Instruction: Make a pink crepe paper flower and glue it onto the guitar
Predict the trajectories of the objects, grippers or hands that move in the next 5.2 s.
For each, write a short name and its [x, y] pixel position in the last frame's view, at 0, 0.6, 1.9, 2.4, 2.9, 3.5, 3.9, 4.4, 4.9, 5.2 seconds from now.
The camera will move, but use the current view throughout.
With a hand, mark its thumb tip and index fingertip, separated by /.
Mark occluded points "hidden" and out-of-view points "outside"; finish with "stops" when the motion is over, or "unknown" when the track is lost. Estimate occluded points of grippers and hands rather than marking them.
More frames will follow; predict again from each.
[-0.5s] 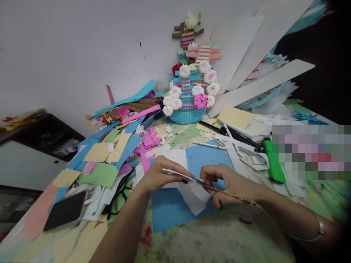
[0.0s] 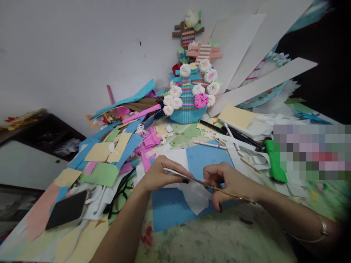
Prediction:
white tissue sheet: [194, 194] [190, 188] [192, 193] [191, 196] [190, 199] [191, 202] [191, 201] [192, 199] [192, 193] [192, 193]
left hand: [188, 181]/[192, 177] [178, 169]/[180, 166] [191, 177]/[191, 175] [189, 179]/[191, 176] [189, 182]/[189, 179] [194, 187]/[193, 184] [194, 186]/[194, 183] [193, 183]/[193, 181] [189, 178]/[189, 173] [186, 171]/[184, 169]
right hand: [209, 213]/[213, 189] [214, 200]/[214, 184] [207, 209]/[210, 188] [215, 208]/[212, 188] [220, 203]/[212, 189] [216, 204]/[209, 193] [213, 201]/[209, 191] [205, 205]/[208, 189] [205, 201]/[210, 186] [210, 197]/[211, 186]

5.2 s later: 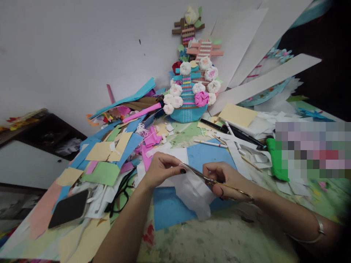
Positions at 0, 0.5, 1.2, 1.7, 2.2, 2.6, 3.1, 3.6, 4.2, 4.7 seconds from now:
gold-handled scissors: [213, 182] [212, 182] [213, 174] [221, 159] [209, 174] [220, 157] [233, 163] stops
white tissue sheet: [193, 192] [191, 193] [190, 186] [184, 181] [176, 185] [174, 181] [174, 179] [174, 176] [177, 171] [201, 171]
narrow white tissue strip: hidden hidden hidden [203, 169] [200, 186] [196, 178] [191, 173] [194, 175] [209, 156] hidden
left hand: [187, 170]/[185, 168] [192, 174]/[190, 172] [188, 162]/[184, 164] [182, 156]/[177, 159] [177, 156]/[177, 160] [173, 154]/[176, 157] [177, 154]/[177, 155] [182, 156]/[178, 154] [180, 154]/[179, 149] [203, 146]/[203, 145]
right hand: [211, 196]/[212, 185] [210, 200]/[211, 186] [201, 181]/[205, 181] [208, 160]/[210, 159] [209, 174]/[207, 174] [224, 160]/[222, 154] [193, 188]/[189, 172] [197, 182]/[194, 172] [230, 173]/[221, 166] [239, 157]/[239, 156]

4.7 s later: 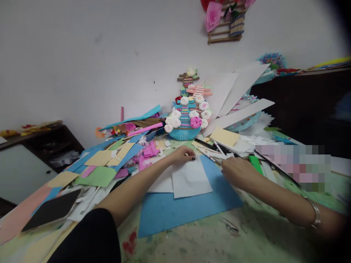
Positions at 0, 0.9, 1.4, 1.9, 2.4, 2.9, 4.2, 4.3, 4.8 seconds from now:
white tissue sheet: [190, 178] [193, 174] [193, 174] [193, 171] stops
left hand: [195, 158]/[195, 158] [161, 166]/[163, 159] [154, 160]/[157, 152] [190, 191]/[191, 192] [183, 184]/[181, 189] [184, 184]/[179, 188] [184, 182]/[191, 181] [185, 183]/[195, 182] [187, 186]/[192, 184]
right hand: [225, 168]/[225, 169] [217, 184]/[209, 170] [209, 192]/[203, 190] [210, 184]/[208, 186] [211, 180]/[213, 181] [212, 180]/[213, 181] [212, 178]/[210, 176] [211, 177]/[204, 177] [211, 181]/[205, 186]

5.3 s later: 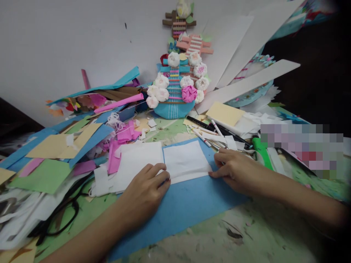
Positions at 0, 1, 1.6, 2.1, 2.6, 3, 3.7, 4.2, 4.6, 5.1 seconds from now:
white tissue sheet: [140, 161] [146, 161] [151, 167] [190, 158] [192, 158] [190, 160] [189, 167] stops
left hand: [166, 183]/[171, 185] [144, 183]/[145, 184] [148, 165]/[154, 165] [199, 189]/[201, 184] [187, 178]/[186, 180] [182, 182]/[181, 185] [180, 193]/[184, 187] [176, 193]/[183, 192] [171, 191]/[179, 190] [171, 190]/[178, 189]
right hand: [220, 172]/[211, 180] [201, 189]/[189, 180] [201, 183]/[191, 157] [209, 178]/[199, 174] [219, 166]/[214, 169] [218, 172]/[211, 174] [219, 174]/[207, 172] [219, 174]/[207, 173] [217, 177]/[207, 176] [218, 180]/[207, 178]

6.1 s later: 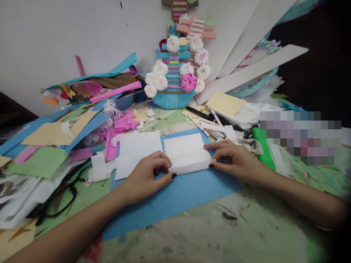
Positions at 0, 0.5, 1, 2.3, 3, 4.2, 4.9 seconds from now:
left hand: [171, 173]/[168, 177] [170, 172]/[166, 178] [171, 172]/[167, 176] [176, 176]/[190, 171] [178, 179]/[185, 173] [188, 192]/[189, 173] [180, 185]/[177, 179]
right hand: [212, 163]/[214, 166] [212, 161]/[216, 166] [211, 162]/[216, 166] [214, 164]/[196, 168] [212, 167]/[206, 168] [204, 184]/[204, 168] [213, 167]/[215, 170]

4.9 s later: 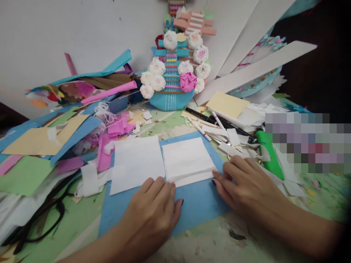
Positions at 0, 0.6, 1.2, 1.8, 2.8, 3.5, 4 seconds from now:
white tissue sheet: [137, 163] [137, 163] [135, 153] [165, 151] [183, 164] stops
left hand: [181, 199]/[178, 191] [153, 172]/[156, 171] [150, 175]/[149, 178] [176, 182]/[180, 180] [172, 195]/[177, 192] [173, 196]/[179, 194] [174, 192]/[180, 182]
right hand: [217, 177]/[219, 179] [208, 193]/[196, 178] [205, 192]/[195, 182] [206, 190]/[196, 177] [216, 167]/[205, 166] [216, 173]/[204, 173] [214, 175]/[204, 175]

